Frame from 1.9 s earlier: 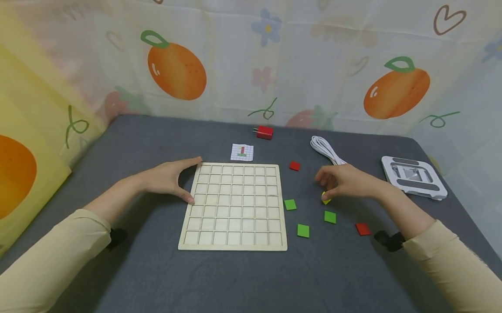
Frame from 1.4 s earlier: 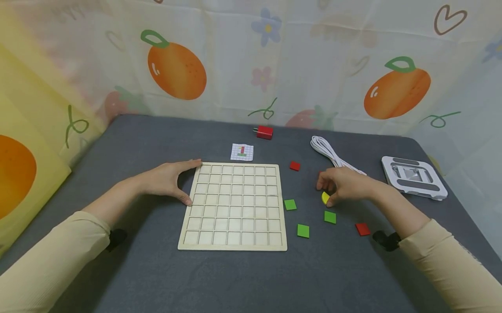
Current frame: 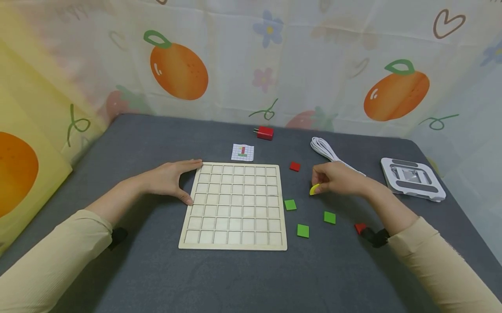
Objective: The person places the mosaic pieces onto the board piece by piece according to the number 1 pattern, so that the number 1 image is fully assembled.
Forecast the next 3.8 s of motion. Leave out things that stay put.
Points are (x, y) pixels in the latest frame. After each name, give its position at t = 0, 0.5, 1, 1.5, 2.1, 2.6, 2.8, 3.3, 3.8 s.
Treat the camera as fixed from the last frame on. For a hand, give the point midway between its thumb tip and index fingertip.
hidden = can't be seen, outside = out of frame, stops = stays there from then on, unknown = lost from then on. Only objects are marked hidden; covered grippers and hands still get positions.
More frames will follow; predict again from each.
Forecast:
yellow mosaic piece: (314, 189) (285, 176) (255, 170) (234, 169) (225, 178) stops
right hand: (309, 191) (281, 178) (252, 172) (231, 167) (223, 176) stops

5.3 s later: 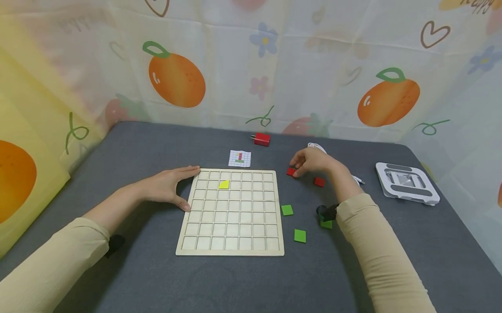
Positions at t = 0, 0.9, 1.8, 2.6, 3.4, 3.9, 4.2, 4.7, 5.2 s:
red square mosaic tile: (292, 172) (291, 172) (292, 172) (274, 167) (248, 174) (238, 177) (236, 181) stops
right hand: (287, 170) (287, 171) (289, 172) (269, 166) (244, 171) (234, 174) (233, 178) (232, 181) (231, 182)

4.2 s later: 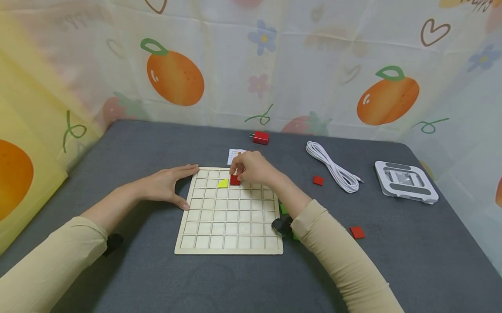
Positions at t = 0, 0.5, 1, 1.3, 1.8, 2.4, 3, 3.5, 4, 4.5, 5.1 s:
right hand: (232, 177) (231, 180) (230, 181) (230, 182) (230, 182) (246, 169) (290, 166) (307, 173) (309, 179) stops

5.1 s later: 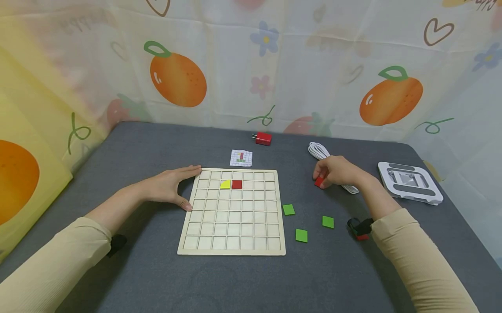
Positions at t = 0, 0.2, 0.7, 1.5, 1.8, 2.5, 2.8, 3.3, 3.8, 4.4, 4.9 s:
red square mosaic tile: (319, 182) (318, 182) (308, 179) (287, 183) (275, 188) (255, 186) (247, 185) (237, 189) (236, 192) stops
right hand: (313, 183) (311, 183) (303, 178) (280, 182) (268, 186) (249, 184) (241, 183) (232, 186) (231, 190) stops

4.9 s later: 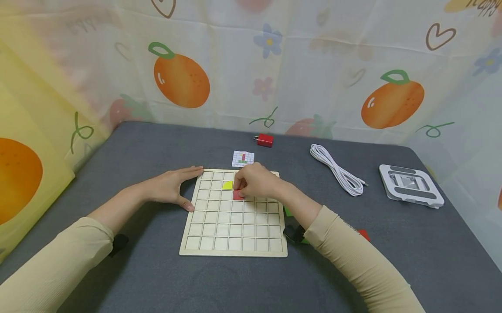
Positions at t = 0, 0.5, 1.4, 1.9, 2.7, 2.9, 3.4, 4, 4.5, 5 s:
right hand: (233, 193) (234, 193) (249, 176) (275, 174) (320, 190) (328, 197) (337, 206) (345, 218) (355, 232) (353, 230)

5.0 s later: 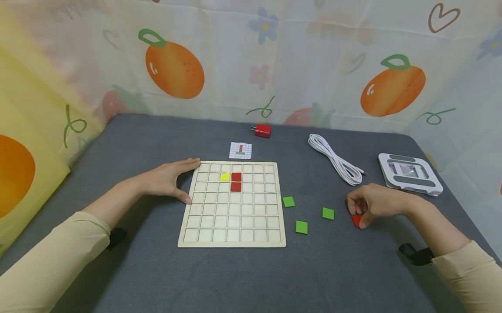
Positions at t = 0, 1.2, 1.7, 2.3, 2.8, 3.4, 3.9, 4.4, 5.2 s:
red square mosaic tile: (357, 221) (338, 192) (317, 188) (291, 190) (275, 184) (255, 179) (240, 181) (231, 186) (235, 197)
right hand: (351, 221) (331, 194) (310, 190) (283, 190) (268, 184) (249, 179) (233, 180) (227, 183) (232, 194)

